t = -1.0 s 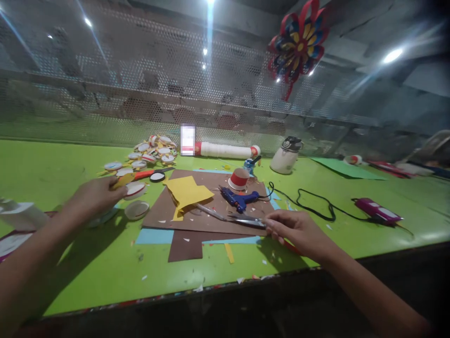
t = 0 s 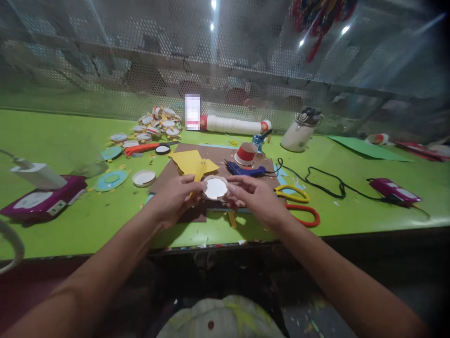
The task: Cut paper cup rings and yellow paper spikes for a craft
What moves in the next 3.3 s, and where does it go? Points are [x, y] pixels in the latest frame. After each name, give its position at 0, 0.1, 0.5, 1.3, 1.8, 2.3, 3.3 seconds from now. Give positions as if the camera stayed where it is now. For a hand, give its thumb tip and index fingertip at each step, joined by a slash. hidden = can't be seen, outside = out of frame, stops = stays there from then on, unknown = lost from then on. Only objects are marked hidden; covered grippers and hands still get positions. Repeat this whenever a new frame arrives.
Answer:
yellow pointed paper cutout: [199, 174] [196, 176] [197, 177] [197, 167] [206, 163] [201, 173] [183, 158]
white paper cup base: [215, 189] [212, 186] [209, 187] [211, 175] [218, 172] [218, 173] [212, 179]
left hand: [211, 188]/[208, 185] [207, 186]/[205, 184] [207, 185]/[202, 187] [211, 174]/[206, 173] [218, 170]/[213, 171] [209, 164]/[211, 169] [199, 155]/[194, 163]
right hand: [229, 187]/[225, 185] [237, 196]/[236, 200] [238, 225]/[237, 230] [239, 218]/[236, 223] [243, 177]/[241, 187] [226, 169]/[230, 185] [219, 176]/[225, 190]

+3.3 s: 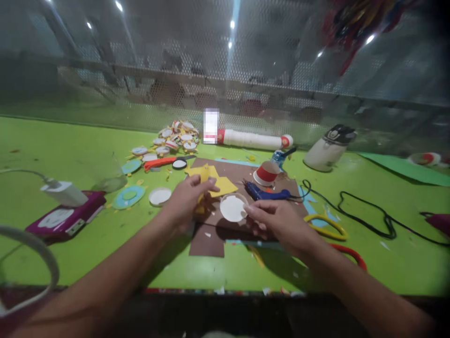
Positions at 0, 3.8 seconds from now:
yellow pointed paper cutout: [203, 182] [199, 302]
white paper cup base: [233, 208] [197, 204]
scissors with red and yellow handles: [316, 238] [270, 242]
left hand: [221, 181]/[214, 188] [209, 269]/[214, 253]
right hand: [242, 208]/[248, 224] [278, 247]/[268, 249]

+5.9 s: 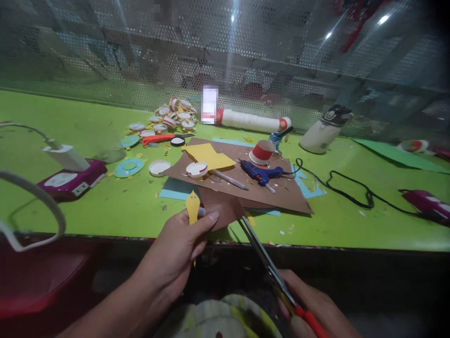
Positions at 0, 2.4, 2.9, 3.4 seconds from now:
yellow pointed paper cutout: [193, 208] [226, 202] [226, 171] [235, 163]
scissors with red and yellow handles: hidden [265, 275] [332, 268] [321, 200]
dark brown notched paper sheet: [221, 208] [210, 225] [216, 212] [216, 212]
left hand: [225, 211]/[218, 214] [227, 220]/[229, 216] [243, 187]/[237, 192] [250, 177]/[247, 175]

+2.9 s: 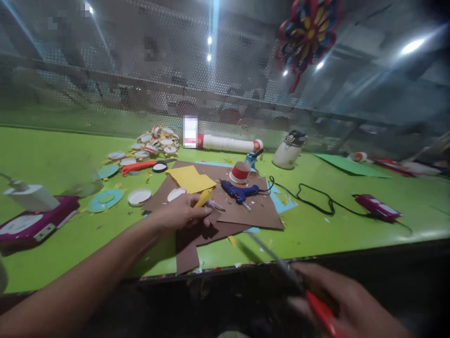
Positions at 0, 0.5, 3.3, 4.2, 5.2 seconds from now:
yellow pointed paper cutout: [203, 199] [211, 190] [194, 181] [195, 181] [190, 177]
scissors with red and yellow handles: [297, 280] [290, 215] [294, 208] stops
blue hot glue gun: [239, 192] [239, 192] [253, 204] [251, 199] [238, 196]
small brown paper strip: hidden [223, 205] [207, 188] [208, 188] [203, 187]
left hand: [219, 212]/[215, 217] [225, 202]/[223, 200] [207, 188]/[205, 192] [211, 187]/[206, 193] [206, 185]/[202, 193]
right hand: [293, 302]/[282, 276] [289, 218]/[288, 210] [256, 219]/[250, 216] [248, 210]/[242, 214] [251, 201]/[240, 196]

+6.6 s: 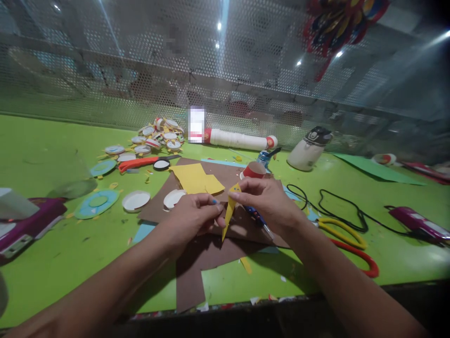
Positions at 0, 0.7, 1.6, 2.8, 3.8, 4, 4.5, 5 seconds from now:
yellow pointed paper cutout: [230, 208] [230, 212] [230, 214] [225, 209] [225, 210] [223, 211] [226, 205] [236, 192]
left hand: [229, 205]/[223, 215] [229, 209]/[223, 217] [231, 210]/[228, 217] [230, 207]/[218, 210] [228, 209]/[225, 214] [230, 213]/[225, 216] [218, 202]/[215, 212] [167, 195]/[171, 181]
right hand: [228, 195]/[234, 200] [227, 196]/[231, 200] [227, 194]/[230, 200] [229, 206]/[232, 214] [225, 202]/[230, 212] [223, 202]/[229, 212] [228, 201]/[231, 206] [238, 187]/[237, 193]

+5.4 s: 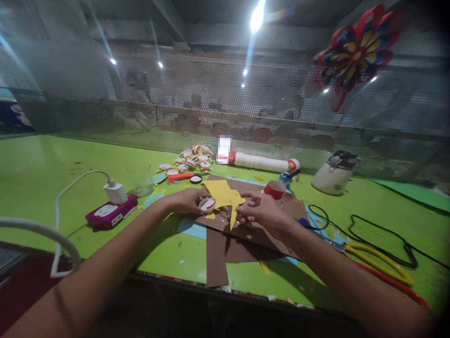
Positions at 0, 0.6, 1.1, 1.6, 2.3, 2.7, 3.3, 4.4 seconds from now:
yellow pointed paper cutout: [234, 207] [210, 203] [212, 203] [216, 203] [205, 207] [205, 209] [207, 211] [209, 208]
white paper cup base: [207, 205] [206, 207] [210, 205] [213, 204] [206, 209] [204, 213] [205, 214] [208, 215]
left hand: [205, 215]/[213, 206] [204, 215]/[209, 205] [209, 213]/[211, 203] [212, 212]/[215, 198] [214, 203]/[205, 192] [212, 208]/[205, 197] [215, 204]/[207, 205] [212, 209]/[208, 202]
right hand: [236, 201]/[233, 199] [208, 195]/[210, 193] [216, 198]/[216, 203] [218, 197]/[219, 200] [224, 201]/[222, 206] [244, 205]/[245, 212] [224, 197]/[225, 203] [217, 192]/[217, 195]

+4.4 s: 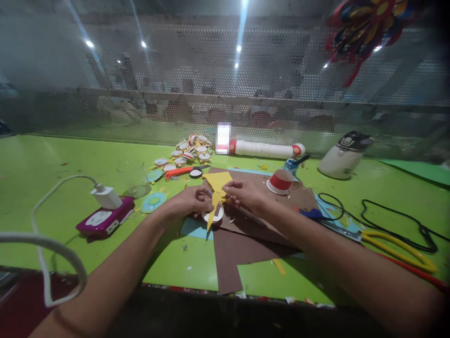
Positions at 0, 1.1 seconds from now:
left hand: [217, 208]/[212, 199] [203, 181]/[197, 185]
right hand: [221, 188]/[220, 190] [237, 198]/[236, 190]

